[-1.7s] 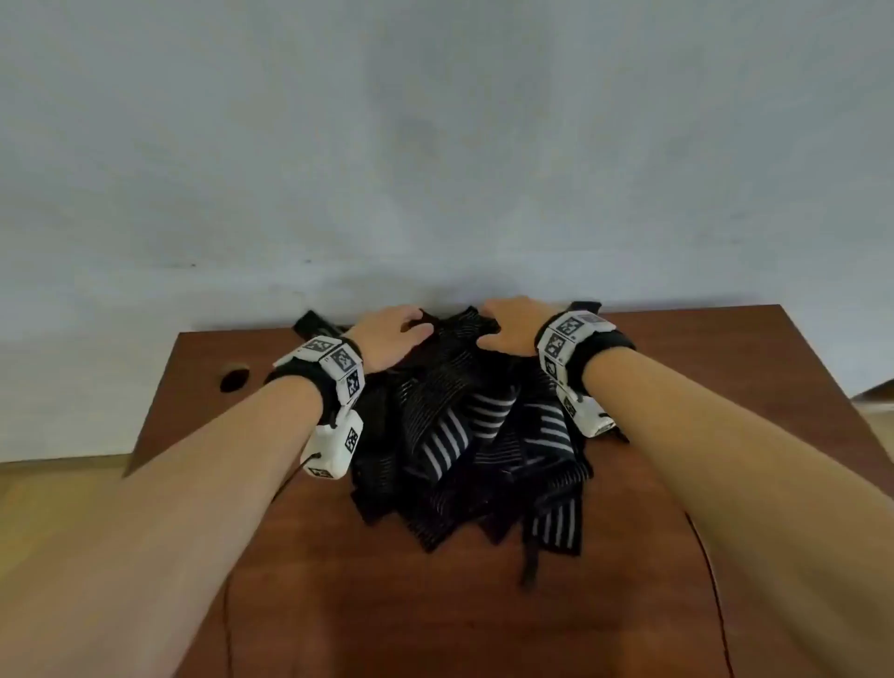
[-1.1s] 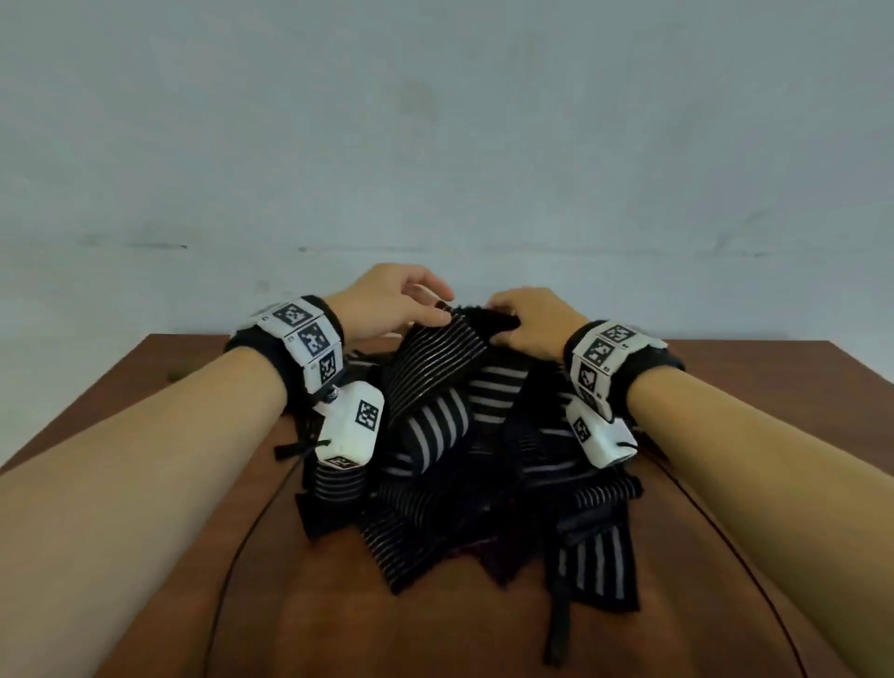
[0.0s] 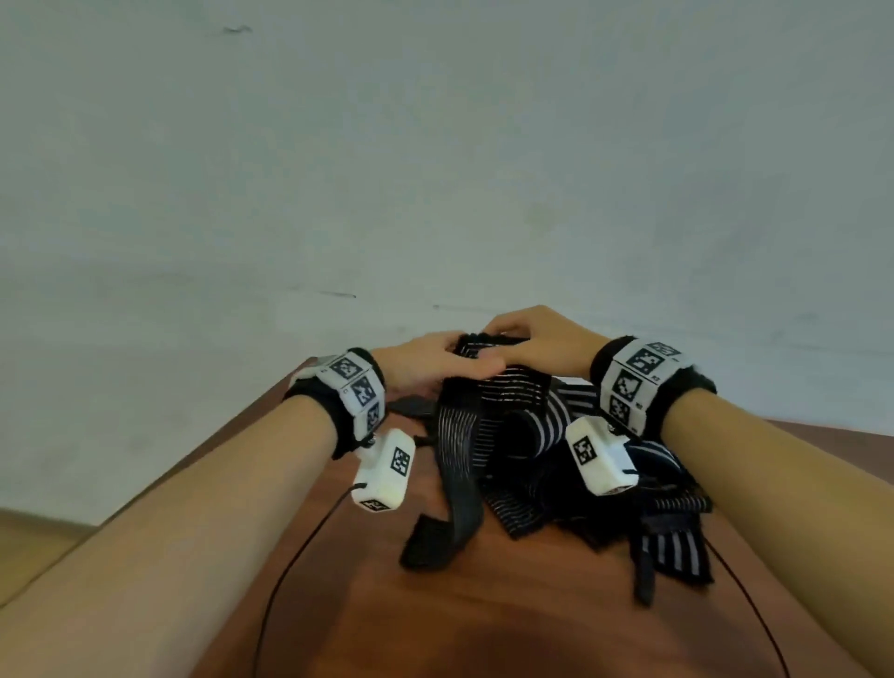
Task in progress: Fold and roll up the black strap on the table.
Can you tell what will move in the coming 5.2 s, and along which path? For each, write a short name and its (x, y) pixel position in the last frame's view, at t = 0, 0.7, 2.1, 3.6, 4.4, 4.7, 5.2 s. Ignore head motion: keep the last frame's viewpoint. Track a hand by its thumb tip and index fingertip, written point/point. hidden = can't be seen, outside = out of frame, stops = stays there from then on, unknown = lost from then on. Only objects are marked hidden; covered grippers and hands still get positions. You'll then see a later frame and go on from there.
black strap with thin white stripes: (468, 412) (402, 387) (574, 334) (535, 405) (558, 407) (552, 401) (554, 433)
left hand: (509, 366)/(499, 360) (422, 325)/(412, 319) (575, 311)/(570, 316) (494, 324)/(504, 314) (546, 341)/(542, 305) (523, 317)/(539, 329) (507, 324)/(533, 326)
right hand: (479, 352)/(480, 351) (512, 383)/(503, 380) (634, 251)/(610, 243) (565, 311)/(550, 354) (588, 292)/(560, 315) (596, 310)/(580, 323) (559, 326)/(548, 327)

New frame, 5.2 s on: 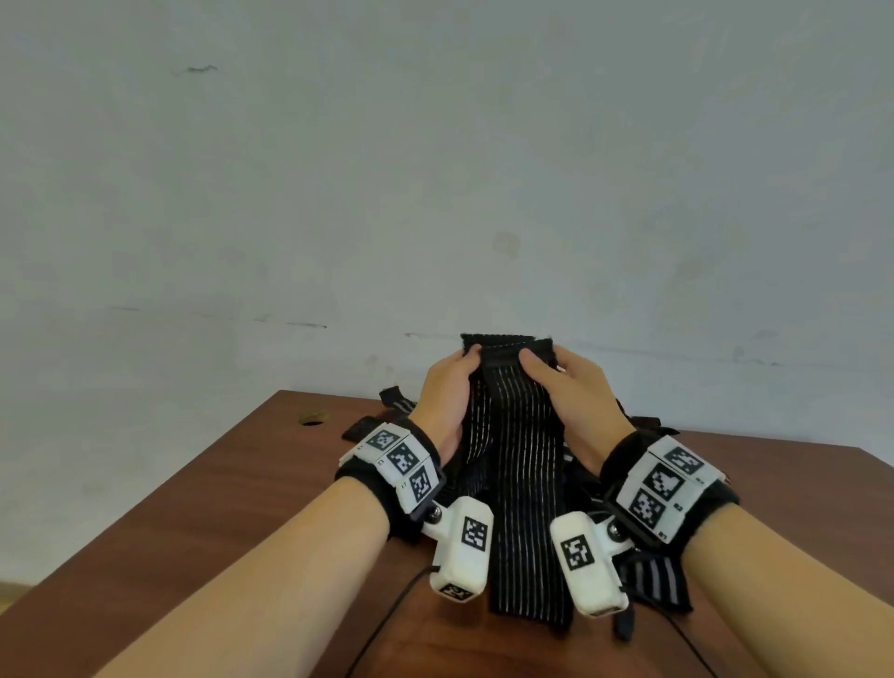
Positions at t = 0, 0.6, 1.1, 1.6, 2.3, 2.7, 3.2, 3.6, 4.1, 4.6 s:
black strap with thin white stripes: (524, 461) (516, 433) (503, 434) (499, 430) (501, 433) (503, 422) (528, 471) (527, 491) (530, 534) (502, 517)
left hand: (473, 352)/(499, 353) (496, 346)/(518, 354) (472, 351)/(496, 352) (480, 350)/(505, 357) (488, 351)/(505, 348) (487, 288)/(492, 302) (546, 433)/(554, 451) (528, 518)/(539, 507) (534, 440)/(533, 490) (487, 390)/(494, 385)
right hand: (524, 353)/(513, 353) (518, 333)/(532, 342) (510, 364)/(524, 315) (515, 349)/(517, 344) (514, 343)/(516, 341) (493, 363)/(488, 363) (553, 329)/(543, 331) (557, 354)/(540, 332) (539, 410)/(524, 391) (502, 403)/(492, 408)

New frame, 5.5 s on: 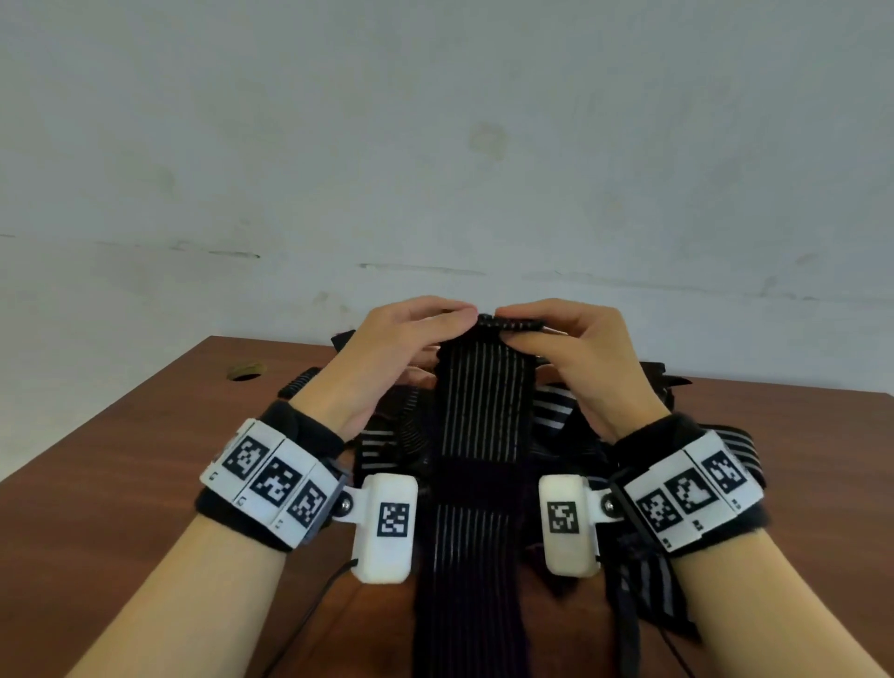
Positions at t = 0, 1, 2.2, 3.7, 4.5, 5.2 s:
black strap with thin white stripes: (479, 482) (467, 480) (465, 461) (453, 407) (456, 388) (458, 380)
left hand: (471, 306)/(483, 316) (449, 313)/(460, 328) (453, 332)/(453, 312) (454, 315)/(464, 314) (449, 294)/(465, 310) (460, 328)/(458, 311)
right hand: (509, 335)/(500, 316) (494, 342)/(487, 322) (487, 334)/(472, 322) (491, 328)/(485, 302) (482, 338)/(473, 311) (499, 316)/(474, 328)

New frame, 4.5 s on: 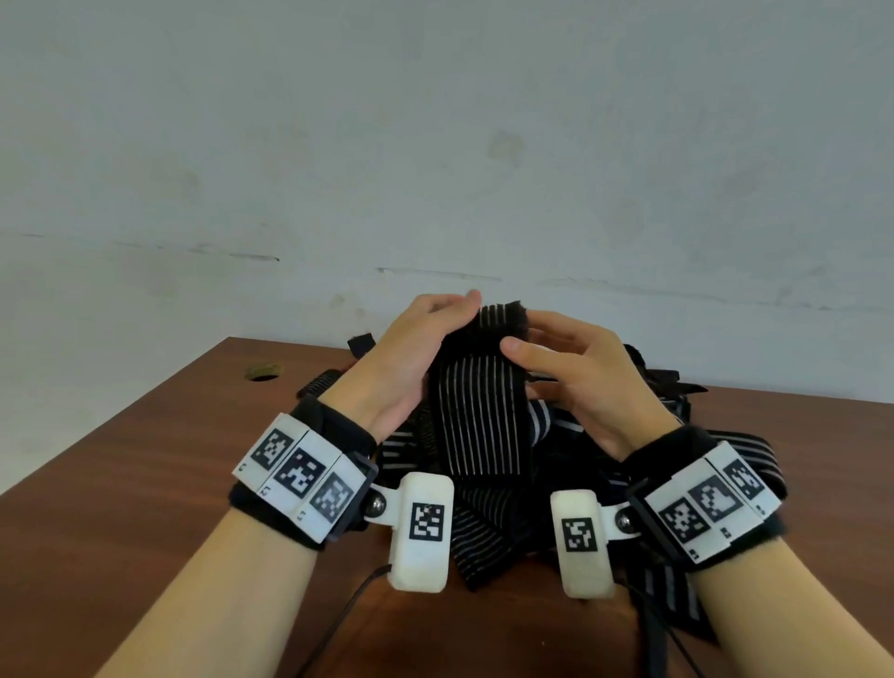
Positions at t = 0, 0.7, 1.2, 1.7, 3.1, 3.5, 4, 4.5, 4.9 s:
black strap with thin white stripes: (482, 389) (485, 382) (500, 385) (502, 370) (486, 338) (618, 271) (856, 343) (806, 433) (861, 435)
left hand: (476, 296)/(491, 313) (487, 330)/(484, 313) (486, 311)/(496, 335) (499, 341)/(490, 317) (458, 317)/(462, 328) (552, 246)/(530, 247) (801, 335)/(781, 342) (790, 334)/(764, 408) (777, 247)/(745, 314)
right hand: (509, 339)/(500, 313) (526, 318)/(500, 330) (522, 338)/(510, 317) (517, 333)/(504, 326) (515, 326)/(501, 328) (628, 260)/(613, 262) (861, 336)/(854, 342) (815, 429)/(830, 441) (740, 360)/(743, 363)

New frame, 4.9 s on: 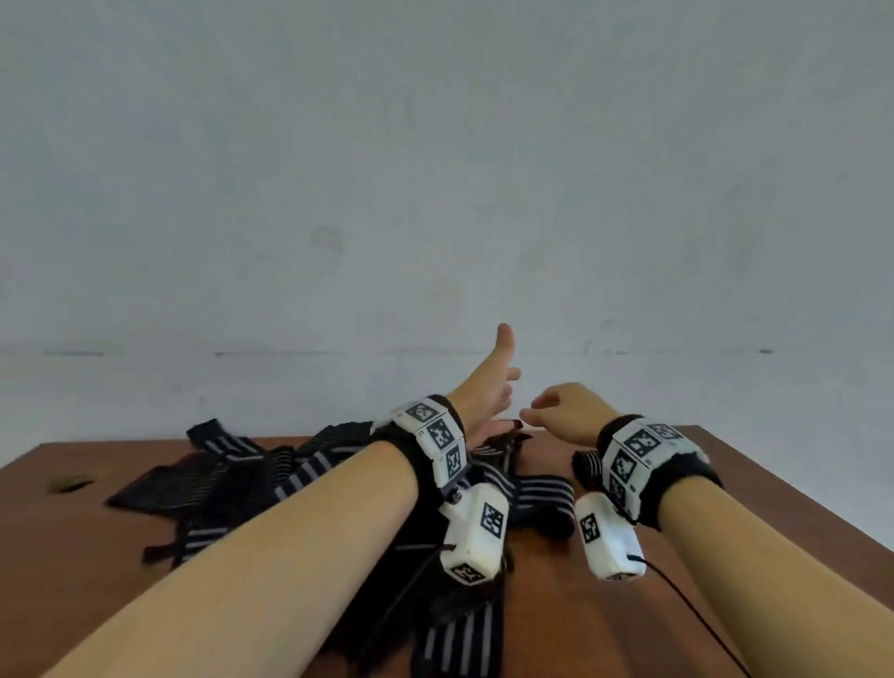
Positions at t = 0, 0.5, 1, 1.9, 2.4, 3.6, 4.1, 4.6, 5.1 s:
black strap with thin white stripes: hidden (418, 437) (432, 404) (253, 354) (312, 388) (346, 530) (305, 569) (286, 521) (273, 502)
left hand: (506, 323)/(518, 374) (277, 309)/(319, 367) (280, 441)/(277, 457) (164, 289)/(210, 298) (257, 381)/(271, 393) (269, 520)/(292, 487) (157, 380)/(177, 365) (229, 348)/(254, 341) (185, 319)/(234, 313)
right hand: (520, 413)/(531, 414) (409, 471)/(419, 423) (434, 377)/(430, 389) (277, 306)/(264, 325) (360, 326)/(318, 337) (340, 436)/(327, 457) (441, 428)/(453, 457) (281, 367)/(268, 367) (258, 338)/(256, 342)

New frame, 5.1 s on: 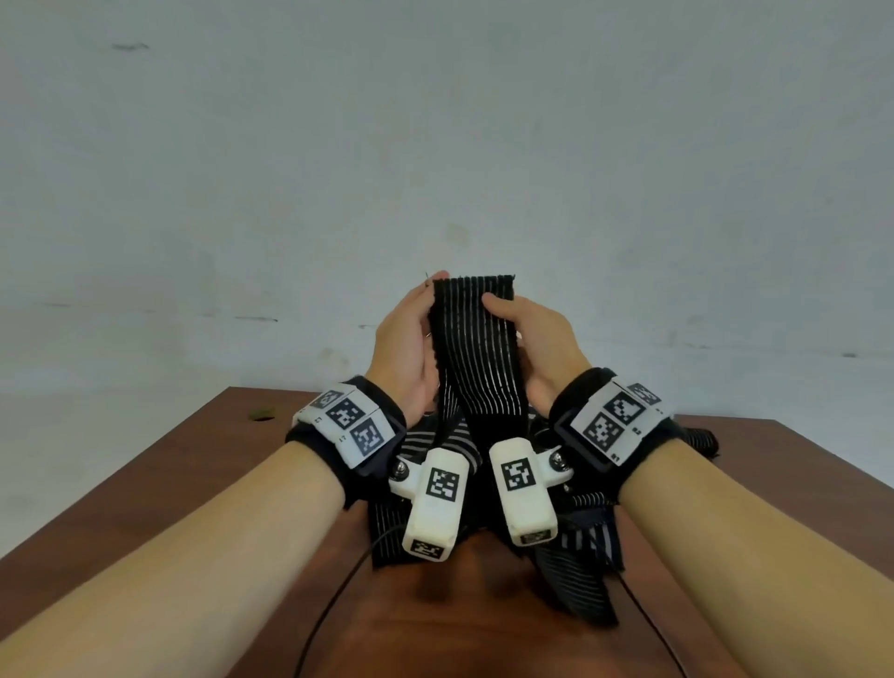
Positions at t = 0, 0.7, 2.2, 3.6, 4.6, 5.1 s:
black strap with thin white stripes: (485, 412) (484, 402) (461, 510) (457, 456) (459, 466) (455, 458)
left hand: (440, 287)/(460, 285) (454, 276)/(459, 253) (430, 307)/(441, 308) (435, 318)/(444, 353) (448, 344)/(447, 370) (445, 363)/(446, 355)
right hand: (482, 302)/(472, 306) (479, 285)/(489, 290) (454, 526)/(454, 548) (469, 354)/(471, 347) (473, 364)/(469, 352) (467, 357)/(458, 360)

